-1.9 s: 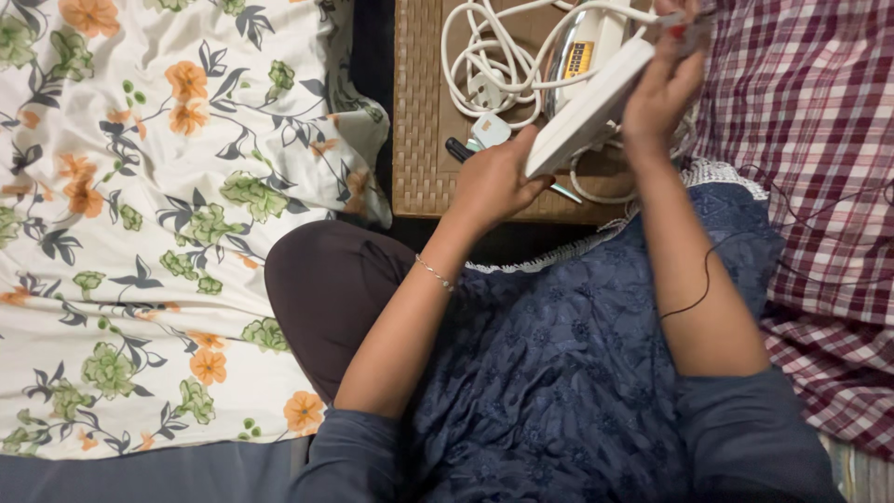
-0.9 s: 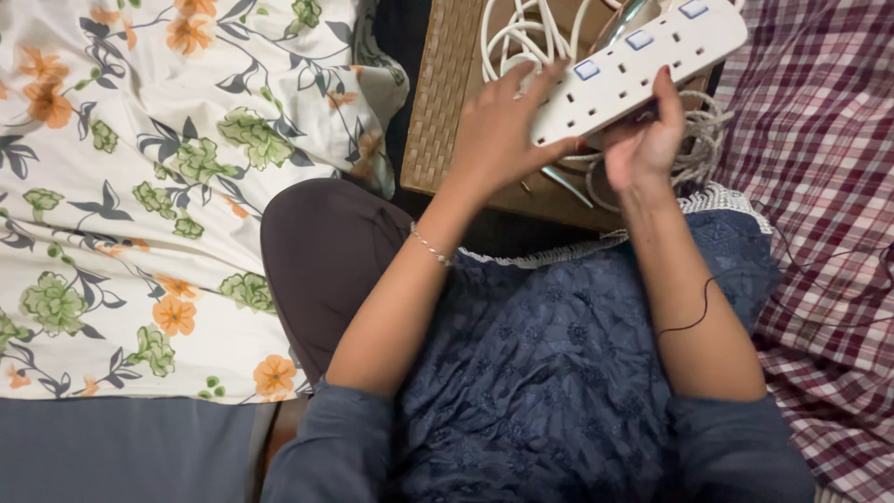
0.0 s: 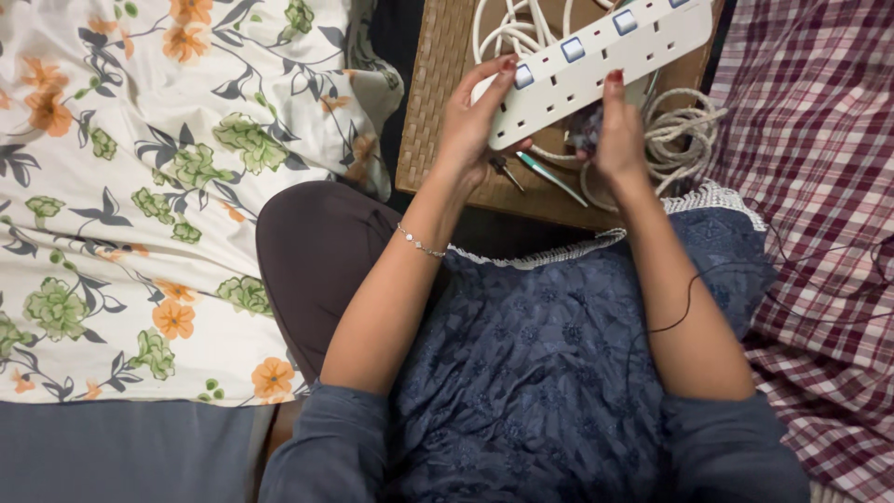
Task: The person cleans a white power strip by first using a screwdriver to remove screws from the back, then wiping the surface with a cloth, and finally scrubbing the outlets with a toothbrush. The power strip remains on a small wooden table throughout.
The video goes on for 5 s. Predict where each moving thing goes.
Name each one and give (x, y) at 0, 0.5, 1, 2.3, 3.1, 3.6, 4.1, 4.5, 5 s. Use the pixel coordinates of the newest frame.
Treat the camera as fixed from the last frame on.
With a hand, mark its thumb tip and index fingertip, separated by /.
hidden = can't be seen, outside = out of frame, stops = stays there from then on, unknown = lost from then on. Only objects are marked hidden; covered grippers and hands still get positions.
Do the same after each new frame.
white power strip: (592, 67) (593, 65) (598, 68) (572, 73) stops
small dark patterned cloth: (585, 129) (532, 127) (528, 124) (540, 99) (623, 56) (653, 50) (659, 34) (675, 35) (673, 36)
right hand: (620, 77)/(584, 126) (522, 152)/(525, 127) (514, 154)/(515, 128) (544, 124)/(536, 91) (610, 71)/(610, 48) (642, 55)/(645, 41) (653, 61)/(656, 25) (671, 73)/(677, 38) (667, 73)/(670, 31)

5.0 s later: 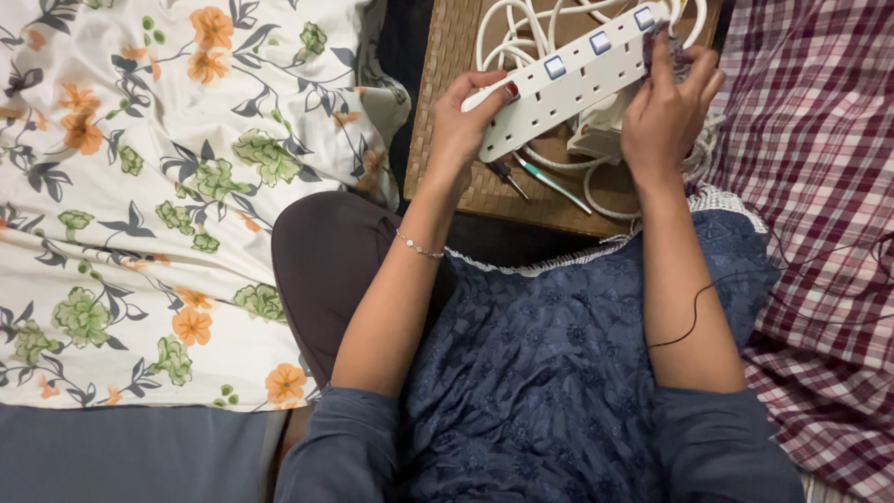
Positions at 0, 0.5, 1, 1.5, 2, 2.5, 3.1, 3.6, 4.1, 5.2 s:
small dark patterned cloth: (662, 47) (661, 49) (609, 72) (626, 61) (640, 61) (642, 71) (616, 69) (608, 72) (573, 80) (596, 77)
right hand: (659, 83)/(659, 43) (657, 88)/(663, 60) (629, 101)/(619, 72) (635, 92)/(620, 63) (649, 91)/(637, 69) (656, 85)/(650, 76) (617, 92)/(616, 60) (612, 98)/(606, 66) (575, 114)/(561, 77) (607, 105)/(599, 73)

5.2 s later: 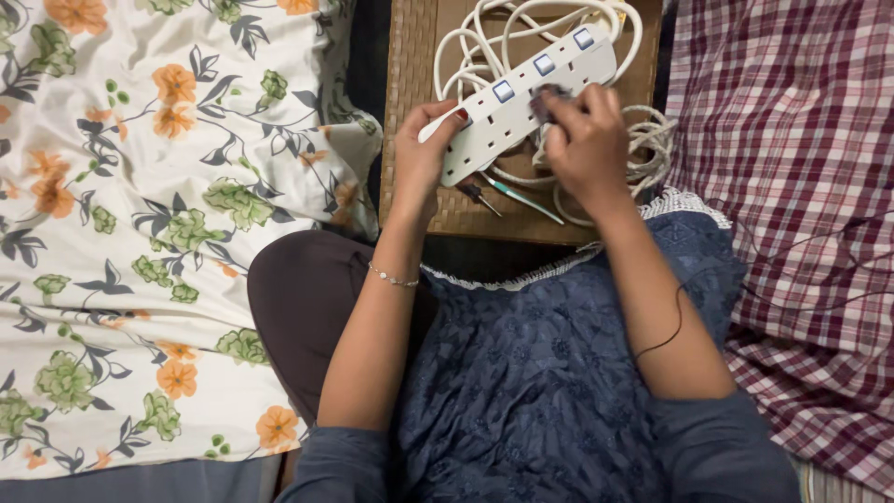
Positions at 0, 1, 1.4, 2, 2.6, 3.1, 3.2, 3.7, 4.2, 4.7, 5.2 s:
white power strip: (520, 103) (519, 105) (520, 102) (517, 101) (514, 104) (523, 103) (528, 105) (527, 103) (524, 100) (520, 102) (538, 102)
small dark patterned cloth: (546, 102) (509, 141) (562, 109) (562, 102) (598, 74) (602, 56) (614, 49) (618, 69) (539, 107) (573, 70) (582, 74)
left hand: (459, 115)/(460, 109) (455, 117)/(457, 107) (457, 115)/(457, 105) (456, 114)/(457, 107) (453, 116)/(452, 110) (464, 124)/(462, 118) (471, 117)/(468, 108) (467, 117)/(466, 112) (463, 116)/(460, 111) (464, 113)/(460, 107) (488, 126)/(479, 118)
right hand: (560, 126)/(549, 98) (528, 157)/(514, 142) (564, 128)/(555, 115) (567, 120)/(558, 99) (605, 107)/(597, 71) (611, 106)/(603, 47) (615, 104)/(616, 43) (599, 132)/(630, 63) (550, 166)/(546, 98) (587, 127)/(583, 55) (595, 117)/(586, 49)

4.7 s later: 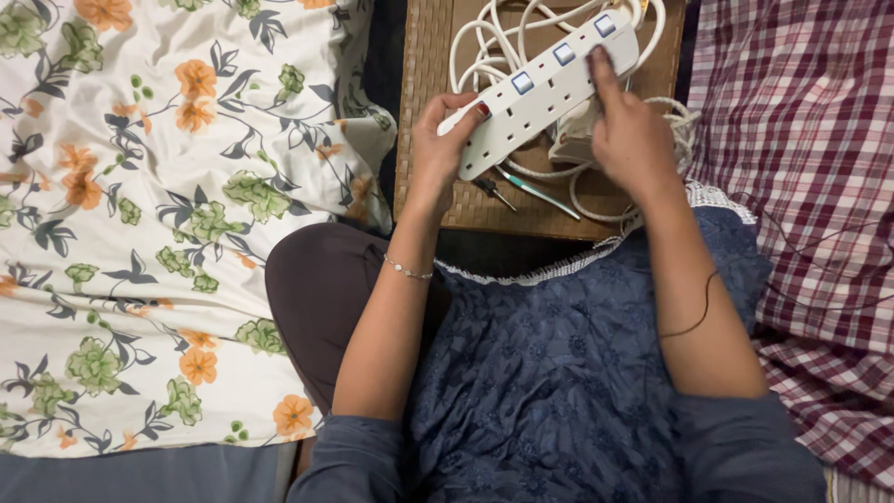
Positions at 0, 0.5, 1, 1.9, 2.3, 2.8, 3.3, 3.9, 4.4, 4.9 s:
white power strip: (541, 94) (560, 93) (562, 90) (563, 92) (564, 92) (560, 93) (564, 97) (566, 93) (557, 87) (557, 86)
small dark patterned cloth: (596, 60) (605, 64) (564, 92) (566, 112) (553, 110) (529, 109) (528, 103) (529, 126) (465, 156) (495, 163)
left hand: (483, 105)/(479, 98) (507, 118)/(499, 110) (503, 110)/(498, 101) (479, 103)/(490, 104) (473, 103)/(489, 104) (465, 107)/(486, 104) (487, 106)/(497, 118) (458, 96)/(500, 106) (431, 96)/(500, 101) (459, 98)/(489, 96)
right hand: (610, 119)/(608, 44) (619, 108)/(611, 37) (565, 150)/(575, 70) (558, 162)/(580, 116) (579, 165)/(549, 107) (548, 172)/(532, 102) (539, 166)/(539, 89) (538, 190)/(543, 113) (492, 208)/(471, 148) (552, 212)/(530, 189)

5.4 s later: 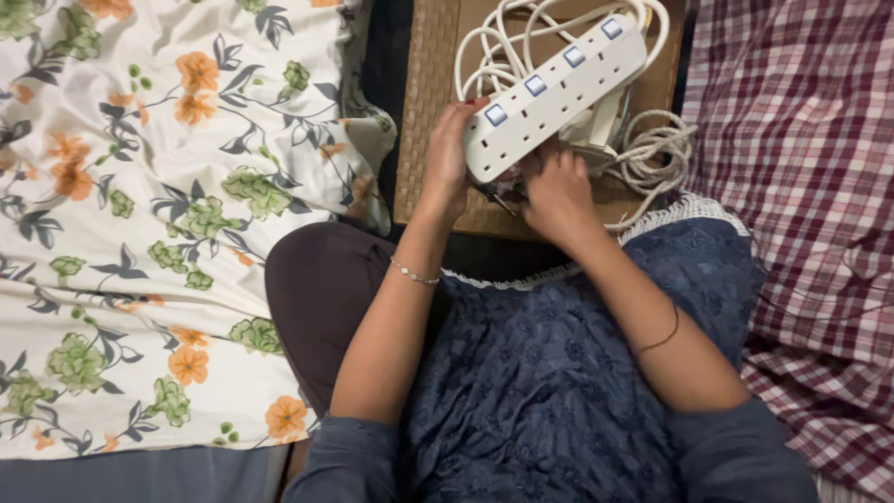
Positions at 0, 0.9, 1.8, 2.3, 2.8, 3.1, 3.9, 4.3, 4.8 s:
green and white toothbrush: (525, 187) (534, 185) (658, 80) (646, 82) (646, 79) (670, 91) (673, 78) (655, 89) (643, 87)
right hand: (522, 196)/(527, 152) (557, 197)/(552, 192) (708, 75)/(699, 102) (681, 87)/(688, 108) (684, 84)/(690, 102) (723, 92)/(728, 107) (735, 83)/(729, 103) (720, 91)/(719, 103) (705, 86)/(704, 94)

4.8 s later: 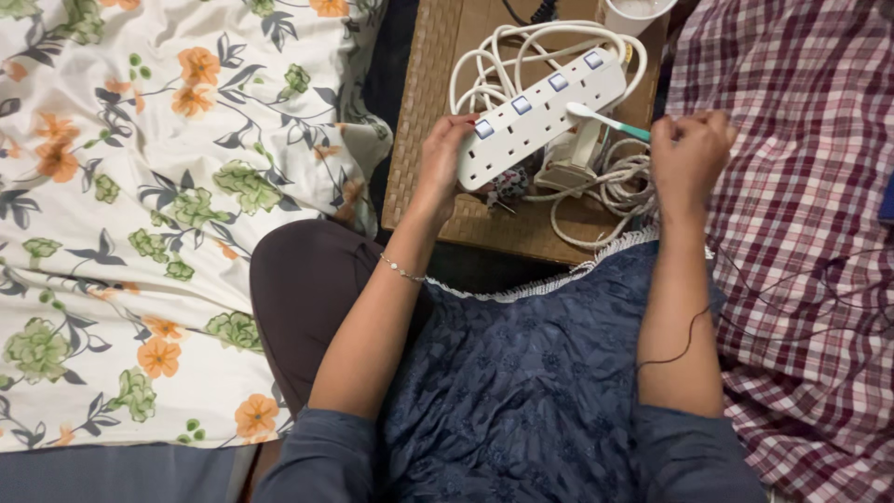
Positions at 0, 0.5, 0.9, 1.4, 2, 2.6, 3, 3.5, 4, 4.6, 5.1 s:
white power strip: (541, 117) (541, 118) (546, 119) (547, 116) (551, 117) (549, 115) (545, 115) (551, 112) (550, 106) (564, 109) (576, 110)
green and white toothbrush: (617, 124) (598, 137) (589, 139) (586, 139) (597, 118) (608, 122) (608, 131) (652, 100) (642, 98) (673, 98) (734, 69)
left hand: (466, 127)/(479, 121) (467, 126)/(480, 121) (472, 127)/(482, 123) (471, 124)/(482, 120) (472, 124)/(486, 120) (466, 116)/(486, 113) (442, 104)/(490, 114) (425, 103)/(490, 113) (426, 98)/(489, 110) (431, 109)/(501, 113) (450, 131)/(509, 127)
right hand: (671, 127)/(670, 134) (650, 133)/(658, 135) (648, 133)/(652, 133) (650, 131)/(658, 125) (663, 114)/(669, 107) (670, 118)/(683, 99) (635, 133)/(633, 126) (661, 132)/(669, 121) (650, 137)/(658, 129) (678, 128)/(682, 123) (705, 112)/(698, 106)

